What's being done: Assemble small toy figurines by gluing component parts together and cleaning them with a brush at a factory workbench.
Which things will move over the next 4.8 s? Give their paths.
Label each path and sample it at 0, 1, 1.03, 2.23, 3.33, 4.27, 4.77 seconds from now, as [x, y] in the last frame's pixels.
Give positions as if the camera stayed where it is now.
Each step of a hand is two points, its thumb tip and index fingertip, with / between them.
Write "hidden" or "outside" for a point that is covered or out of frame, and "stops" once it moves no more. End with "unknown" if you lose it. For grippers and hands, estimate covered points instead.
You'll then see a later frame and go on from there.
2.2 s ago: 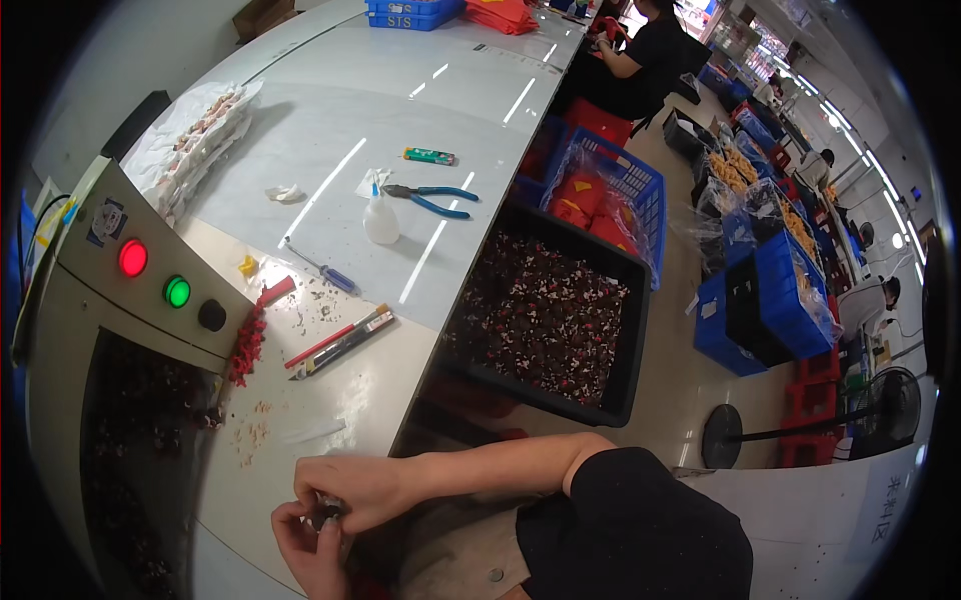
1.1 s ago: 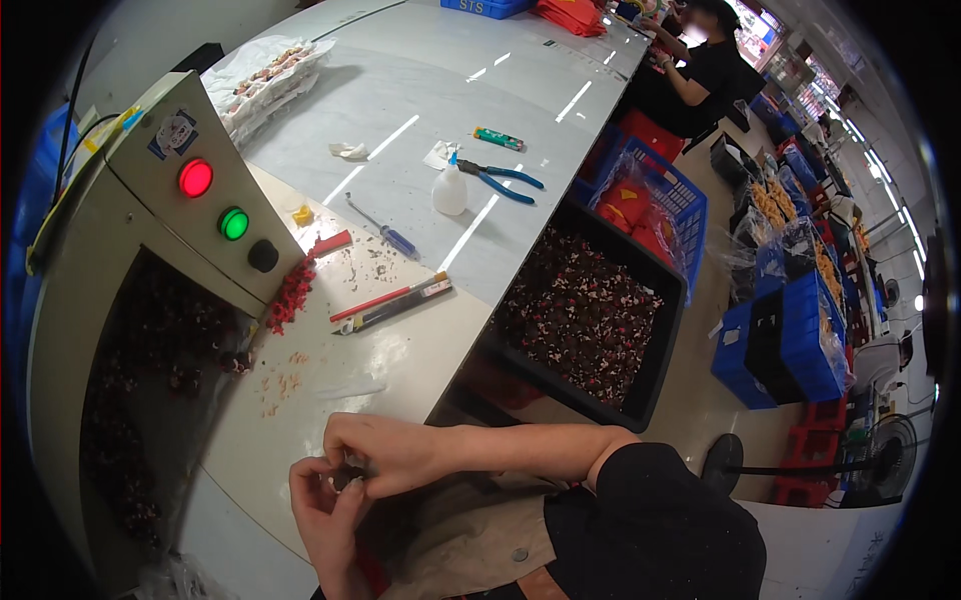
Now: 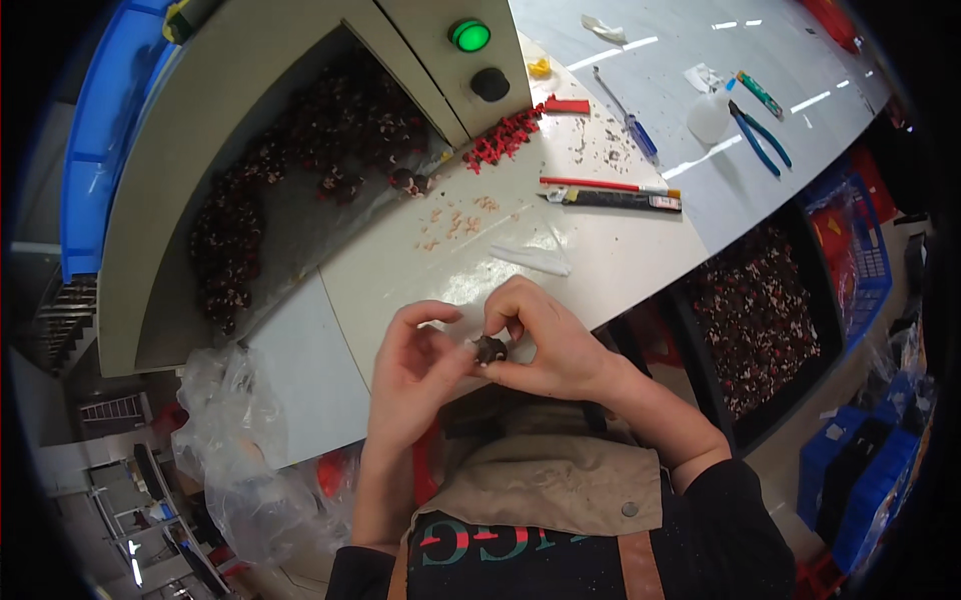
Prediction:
small dark brown toy figurine: [488, 349] [576, 342] [548, 357] [448, 387] [484, 454] [510, 485] [511, 477]
folded white tissue strip: [530, 259] [537, 291] [528, 306] [444, 319] [439, 330] stops
left hand: [466, 350]/[451, 314] [531, 323]/[529, 313] [511, 339]/[510, 328] [375, 365]/[379, 348] [470, 442]/[499, 451] [502, 479]/[515, 486] [503, 471]/[514, 479]
right hand: [485, 367]/[493, 328] [568, 360]/[593, 327] [545, 371]/[568, 337] [446, 397]/[456, 375] [498, 453]/[497, 445] [517, 487]/[520, 480] [518, 480]/[520, 473]

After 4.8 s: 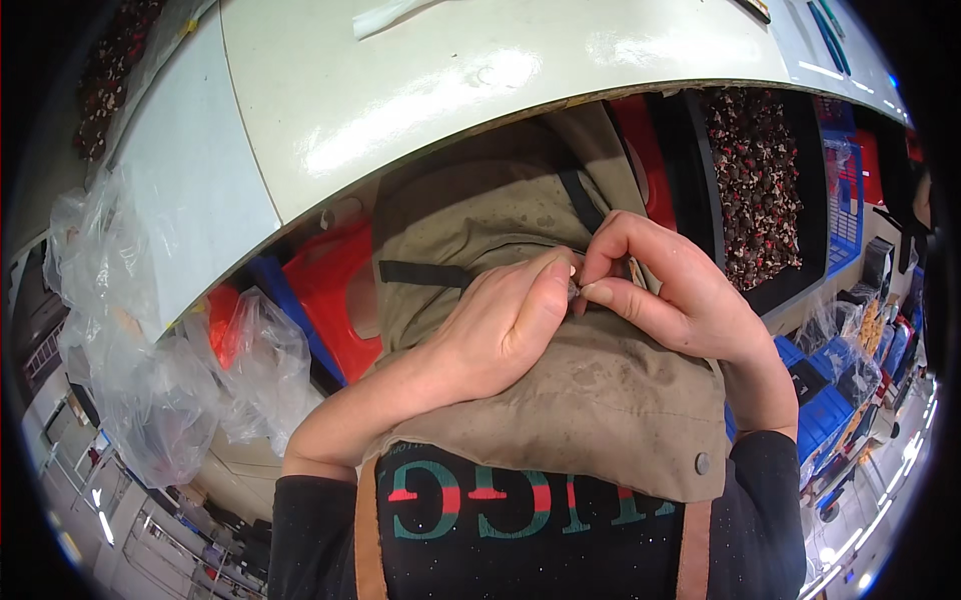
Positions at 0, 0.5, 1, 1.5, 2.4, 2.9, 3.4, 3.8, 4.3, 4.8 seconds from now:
small dark brown toy figurine: [574, 288] [572, 282] [583, 285] [591, 285] [593, 261] [594, 242] [687, 177] [634, 234] [511, 261] [517, 274]
white glue bottle with blue nozzle: [810, 5] [810, 5] [810, 5] [810, 5] [810, 5] [810, 5] [810, 5] [792, 2] [834, 165] [721, 256]
left hand: [564, 266]/[568, 296] [564, 262]/[565, 294] [574, 264]/[571, 295] [585, 265]/[577, 296] [581, 229]/[586, 283] [585, 214]/[593, 262] [690, 169]/[697, 159] [635, 278]/[653, 188] [515, 303]/[528, 220] [525, 317]/[534, 231]

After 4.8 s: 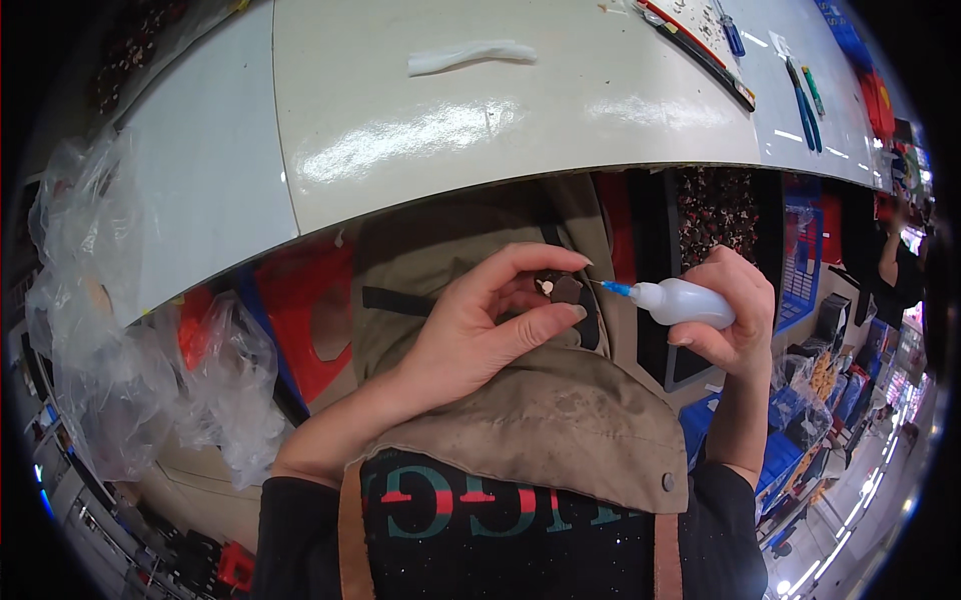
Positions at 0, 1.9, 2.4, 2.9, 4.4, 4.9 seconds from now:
small dark brown toy figurine: [563, 288] hidden [547, 282] hidden hidden [536, 277]
white glue bottle with blue nozzle: [680, 303] [661, 295] [661, 297] [660, 293] hidden [661, 292]
right hand: [660, 349]/[687, 284] [638, 338]/[669, 278] stops

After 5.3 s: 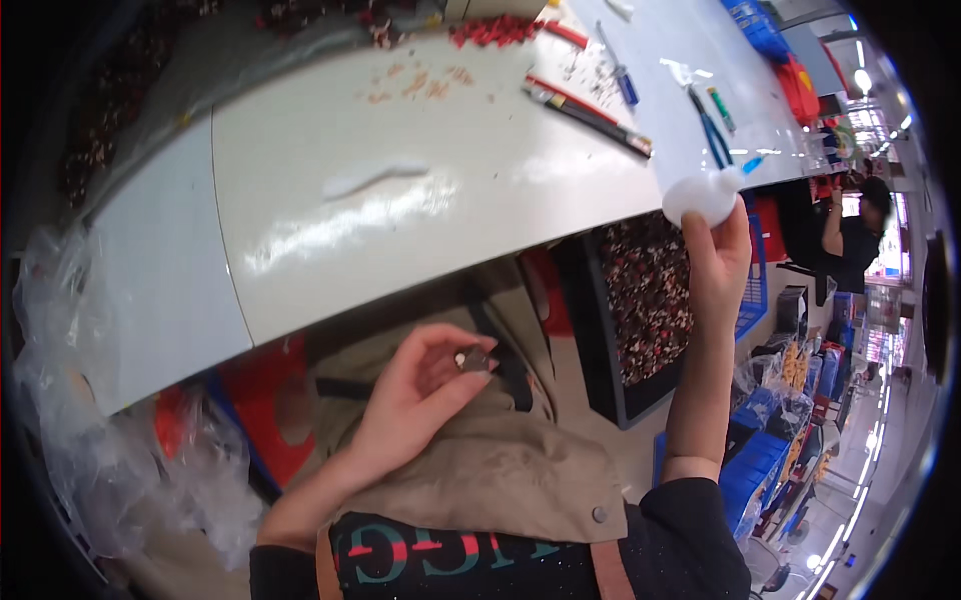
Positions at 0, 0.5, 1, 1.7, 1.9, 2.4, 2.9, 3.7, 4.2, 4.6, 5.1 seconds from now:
small dark brown toy figurine: [471, 358] [397, 406] outside [467, 406] [468, 419] [497, 403] [517, 402] [519, 405] [614, 384] [675, 403] [699, 453]
folded white tissue strip: [375, 177] [375, 177] [335, 255] [446, 311] [466, 319] [505, 343] [505, 361] [498, 355] [504, 364] [510, 371] [534, 395]
white glue bottle with blue nozzle: [704, 196] [708, 117] [693, 113] stops
left hand: [475, 382]/[472, 338] [393, 428]/[397, 385] outside [465, 419]/[470, 385] [464, 427]/[468, 394] [486, 407]/[501, 383] [506, 402]/[517, 385] [511, 405]/[521, 385] [603, 377]/[601, 371] [673, 393]/[659, 385] [709, 450]/[692, 430]
right hand: [685, 217]/[696, 179] [701, 113]/[729, 108] [202, 583]/[179, 570] [504, 399]/[480, 392] [507, 419]/[483, 416] [541, 380]/[536, 373] [540, 394]/[533, 388] [541, 398]/[538, 391] [642, 379]/[631, 378] [699, 397]/[685, 394] [714, 450]/[700, 439]

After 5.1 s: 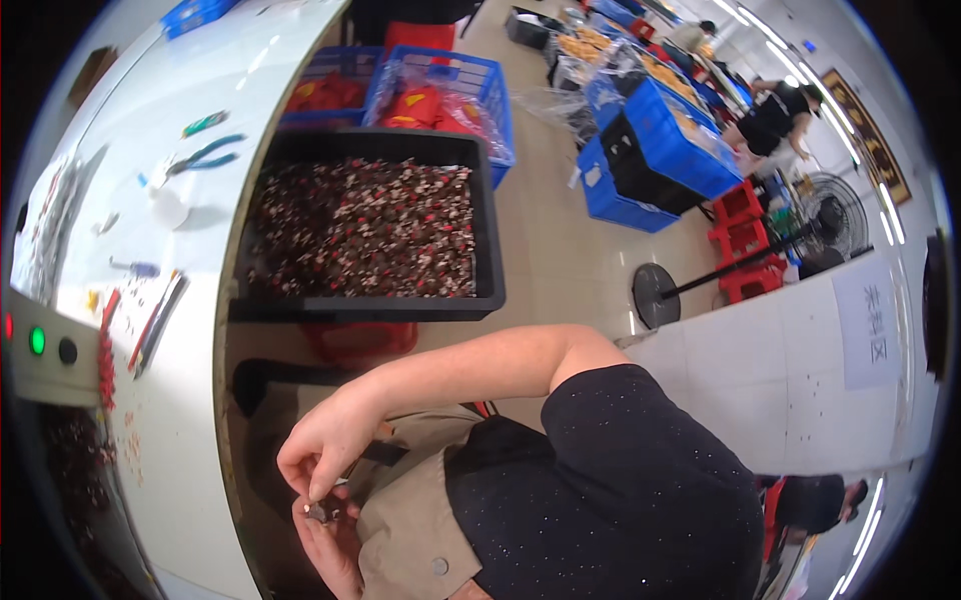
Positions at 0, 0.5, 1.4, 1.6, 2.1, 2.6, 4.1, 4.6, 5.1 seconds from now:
small dark brown toy figurine: [323, 510] [427, 535] [481, 497] [487, 493] [467, 493] [328, 544] [268, 551] stops
folded white tissue strip: [359, 506] [465, 508] [515, 469] [517, 464] [498, 463] hidden [255, 540] [252, 539] [261, 546]
left hand: [307, 514]/[318, 482] [393, 543]/[393, 505] [456, 507]/[445, 471] [466, 506]/[452, 469] [440, 503]/[436, 470] [324, 538]/[325, 521] [268, 557]/[266, 542] [266, 556]/[265, 542] [263, 554]/[260, 536]
right hand: [319, 499]/[317, 492] [441, 532]/[427, 522] [501, 487]/[481, 483] [504, 481]/[486, 478] [487, 482]/[469, 479] [320, 534]/[321, 529] [260, 543]/[261, 536] [251, 534]/[247, 525] [271, 545]/[266, 540]

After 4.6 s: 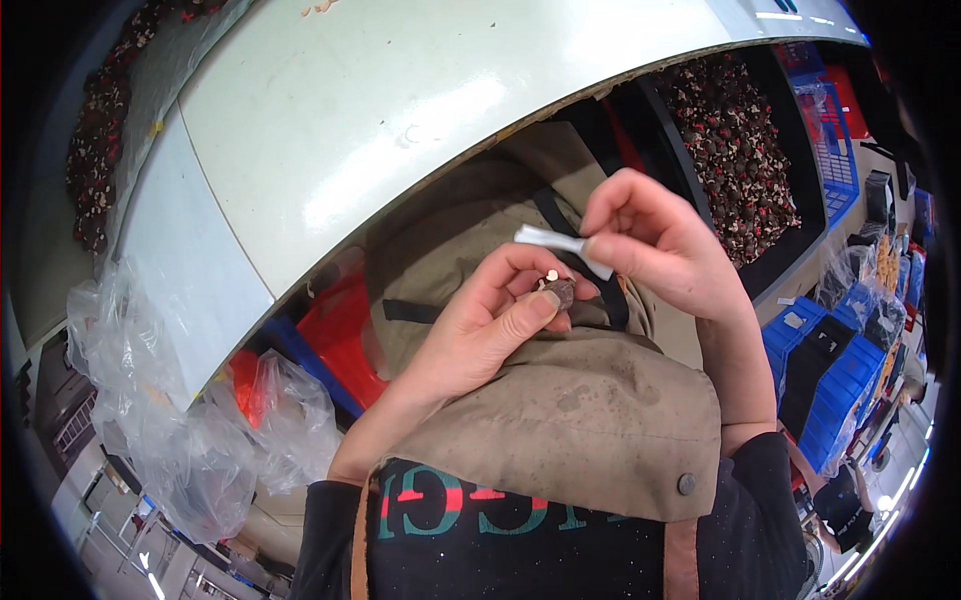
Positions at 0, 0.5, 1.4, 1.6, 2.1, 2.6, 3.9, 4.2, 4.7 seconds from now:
small dark brown toy figurine: [556, 289] [546, 288] [559, 276] [566, 279] [553, 271] [532, 242] hidden hidden hidden
folded white tissue strip: [565, 246] [551, 269] [551, 237] [552, 239] [553, 235] [586, 236] hidden hidden hidden
left hand: [549, 298]/[561, 272] [536, 281]/[546, 248] [547, 281]/[562, 252] [555, 283]/[570, 257] [540, 259]/[560, 243] [506, 226]/[541, 189] [365, 574]/[399, 378] outside/[238, 574] unknown
right hand: [597, 249]/[596, 226] [584, 296]/[589, 281] [601, 272]/[597, 258] [605, 276]/[602, 264] [605, 266]/[604, 254] [582, 264]/[571, 222] unknown

